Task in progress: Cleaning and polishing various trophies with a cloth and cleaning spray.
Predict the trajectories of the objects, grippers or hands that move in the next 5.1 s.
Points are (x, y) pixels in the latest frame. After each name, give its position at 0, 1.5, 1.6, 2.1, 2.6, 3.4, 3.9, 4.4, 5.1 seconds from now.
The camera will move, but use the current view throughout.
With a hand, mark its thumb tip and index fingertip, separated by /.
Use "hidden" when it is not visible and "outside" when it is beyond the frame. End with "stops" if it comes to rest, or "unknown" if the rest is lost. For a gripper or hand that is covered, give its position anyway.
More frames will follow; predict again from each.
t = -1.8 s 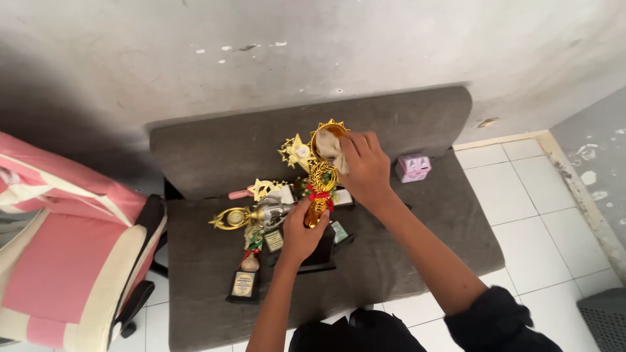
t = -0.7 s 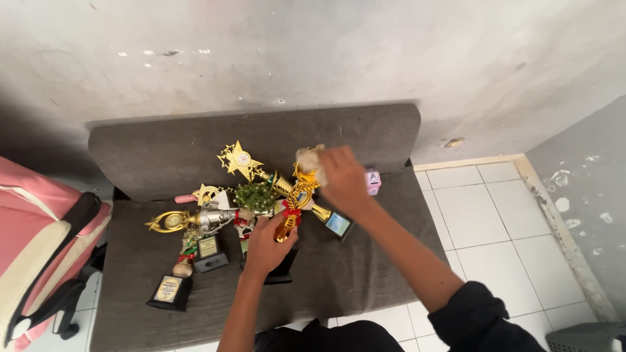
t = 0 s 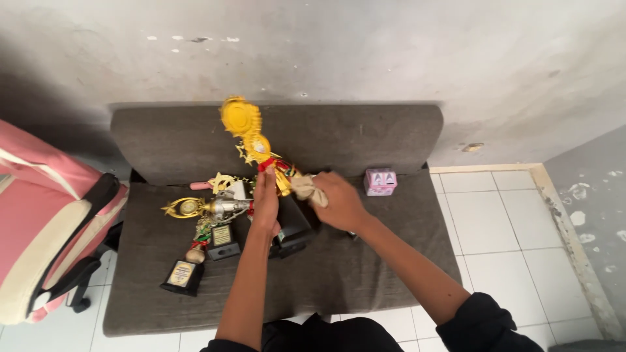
gold sunburst trophy with red ribbon: (269, 166) (188, 152) (173, 153) (167, 147) (177, 140) (202, 150) (238, 154) (256, 159) (270, 168)
beige cloth: (308, 189) (220, 183) (214, 177) (255, 158) (239, 199) (266, 188) (279, 181) (266, 178) (265, 183)
left hand: (271, 168)/(265, 170) (177, 166)/(201, 182) (166, 167)/(193, 176) (190, 166)/(192, 159) (207, 160)/(204, 154) (216, 170)/(217, 162) (254, 175)/(248, 169) (272, 204)/(253, 170) (267, 215)/(252, 180)
right hand: (309, 201)/(310, 188) (196, 208)/(209, 186) (193, 211)/(205, 172) (245, 158)/(250, 157) (254, 201)/(226, 187) (280, 196)/(262, 169) (292, 195)/(273, 174) (281, 191)/(252, 168) (286, 199)/(260, 175)

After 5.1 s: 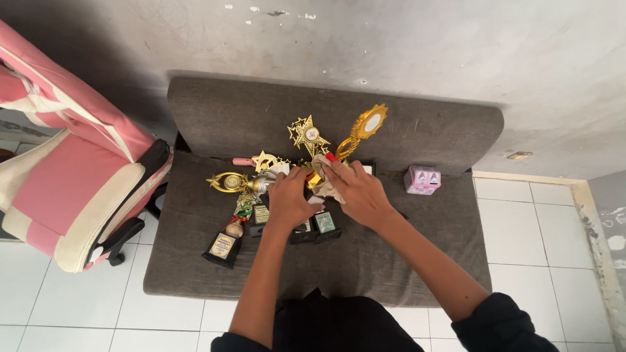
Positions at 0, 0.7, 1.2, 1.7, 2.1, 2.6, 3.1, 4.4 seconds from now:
gold sunburst trophy with red ribbon: (331, 162) (313, 161) (313, 162) (317, 170) (314, 178) (314, 181) (307, 174) (307, 185)
beige cloth: (326, 178) (330, 182) (333, 177) (341, 165) (345, 163) (339, 150) (360, 166) (332, 184)
left hand: (322, 209)/(310, 173) (329, 204)/(314, 167) (321, 180)/(317, 168) (322, 189)/(319, 178) (314, 199)/(311, 188) (308, 181)/(312, 173) (318, 162)/(315, 159) (318, 171)/(317, 170)
right hand: (343, 196)/(323, 169) (341, 200)/(327, 168) (340, 192)/(334, 173) (356, 182)/(340, 151) (359, 181)/(344, 143) (340, 164)/(340, 126) (361, 167)/(361, 153) (343, 202)/(331, 170)

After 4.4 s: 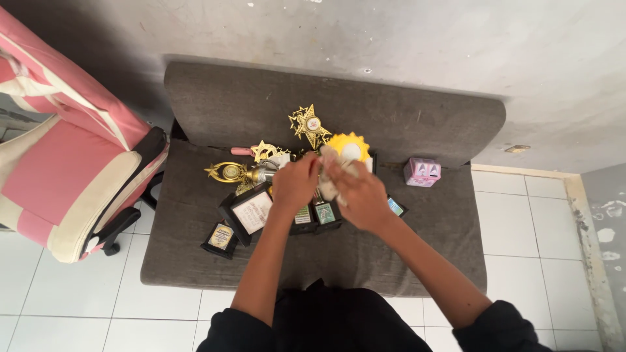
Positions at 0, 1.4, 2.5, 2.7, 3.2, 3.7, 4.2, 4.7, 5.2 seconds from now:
gold sunburst trophy with red ribbon: (308, 176) (292, 172) (269, 198) (265, 200) (271, 193) (304, 201) (297, 200) (284, 179) (274, 193)
beige cloth: (334, 175) (328, 178) (275, 159) (296, 160) (322, 140) (323, 144) (320, 150) (302, 177) (305, 167)
left hand: (319, 161)/(318, 161) (316, 155)/(295, 177) (263, 161)/(277, 192) (280, 167)/(279, 173) (277, 158)/(287, 156) (314, 176)/(317, 154) (291, 156)/(311, 161) (274, 143)/(282, 134) (277, 160)/(286, 160)
right hand: (344, 193)/(333, 161) (342, 183)/(323, 152) (268, 192)/(270, 173) (285, 187)/(287, 179) (311, 169)/(311, 152) (326, 183)/(323, 141) (336, 186)/(318, 145) (316, 208)/(298, 166) (315, 189)/(306, 163)

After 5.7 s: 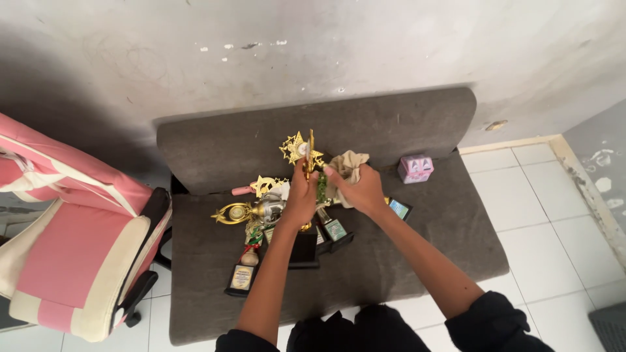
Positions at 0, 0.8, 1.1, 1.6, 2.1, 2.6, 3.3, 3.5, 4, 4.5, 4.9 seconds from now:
gold sunburst trophy with red ribbon: (307, 200) (381, 208) (384, 216) (351, 239) (322, 245) (261, 157) outside outside outside outside outside
beige cloth: (345, 173) (415, 189) (421, 190) (390, 223) (360, 246) (309, 176) (242, 61) (217, 5) outside outside outside
left hand: (315, 172)/(304, 155) (402, 228)/(370, 194) (401, 248)/(366, 210) (382, 283)/(343, 240) (355, 301)/(318, 248) (280, 224)/(238, 176) (187, 94)/(149, 38) (157, 35)/outside outside outside outside
right hand: (328, 171)/(339, 169) (403, 178)/(395, 184) (408, 179)/(403, 189) (387, 256)/(379, 221) (356, 289)/(341, 242) (292, 205)/(287, 177) (208, 83)/(215, 55) (178, 26)/(192, 6) outside outside outside

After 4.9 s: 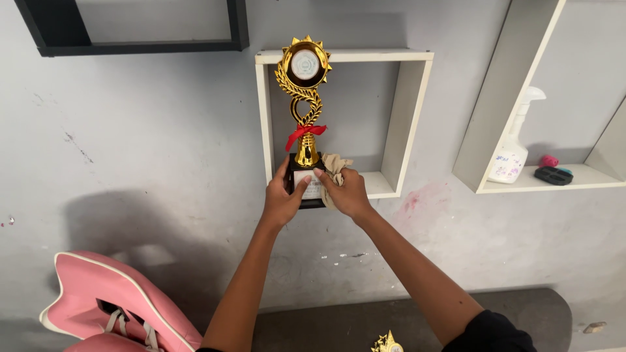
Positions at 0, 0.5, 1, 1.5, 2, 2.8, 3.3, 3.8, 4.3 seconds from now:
gold sunburst trophy with red ribbon: (307, 132) (333, 150) (412, 212) (540, 246) (573, 233) (625, 178) (614, 145) (597, 107) (589, 110)
beige cloth: (335, 173) (364, 193) (445, 251) (578, 296) (614, 283) outside outside (622, 151) (624, 149)
left hand: (309, 178)/(291, 155) (331, 199)/(313, 171) (407, 259)/(385, 226) (537, 296)/(500, 260) (565, 280)/(532, 248) (622, 223)/(585, 195) (608, 187)/(572, 165) (591, 148)/(560, 130) (574, 149)/(546, 132)
right hand: (317, 171)/(326, 184) (343, 192)/(346, 198) (423, 253)/(423, 250) (556, 296)/(553, 293) (597, 282)/(592, 282) outside/(625, 230) outside/(617, 192) (610, 144)/(600, 151) (610, 144)/(606, 147)

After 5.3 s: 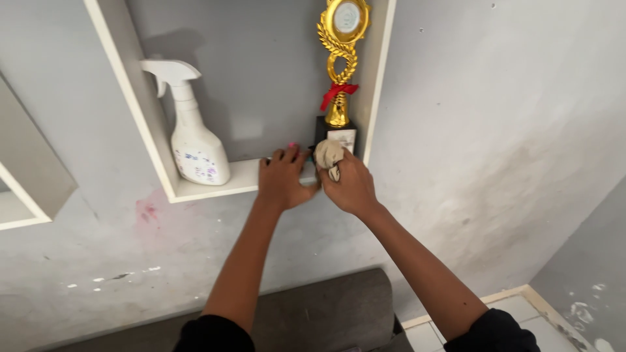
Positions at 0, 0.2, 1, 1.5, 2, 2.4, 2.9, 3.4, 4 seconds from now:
beige cloth: (329, 156) (317, 163) (318, 170) (319, 180) (303, 205) (297, 218) (283, 231) (244, 285) outside
black slotted plastic piece: (282, 164) (281, 163) (280, 160) (288, 195) (265, 282) hidden hidden hidden hidden
small bright pink object: (292, 147) (292, 147) (292, 147) (292, 147) (275, 178) (272, 195) (274, 333) hidden hidden
small teal object: (310, 159) (309, 162) (304, 176) (301, 185) hidden hidden hidden hidden hidden
left hand: (317, 183)/(307, 147) (310, 197)/(308, 165) (305, 184)/(300, 156) (297, 199)/(294, 183) (294, 238)/(285, 199) (279, 225)/(276, 191) (265, 242)/(264, 210) (213, 286)/(213, 269) outside/(209, 341)
right hand: (320, 166)/(325, 158) (314, 180)/(318, 166) (316, 182)/(316, 168) (312, 182)/(316, 170) (298, 200)/(295, 193) (296, 209)/(288, 191) (276, 226)/(278, 207) (246, 273)/(239, 262) outside/(221, 349)

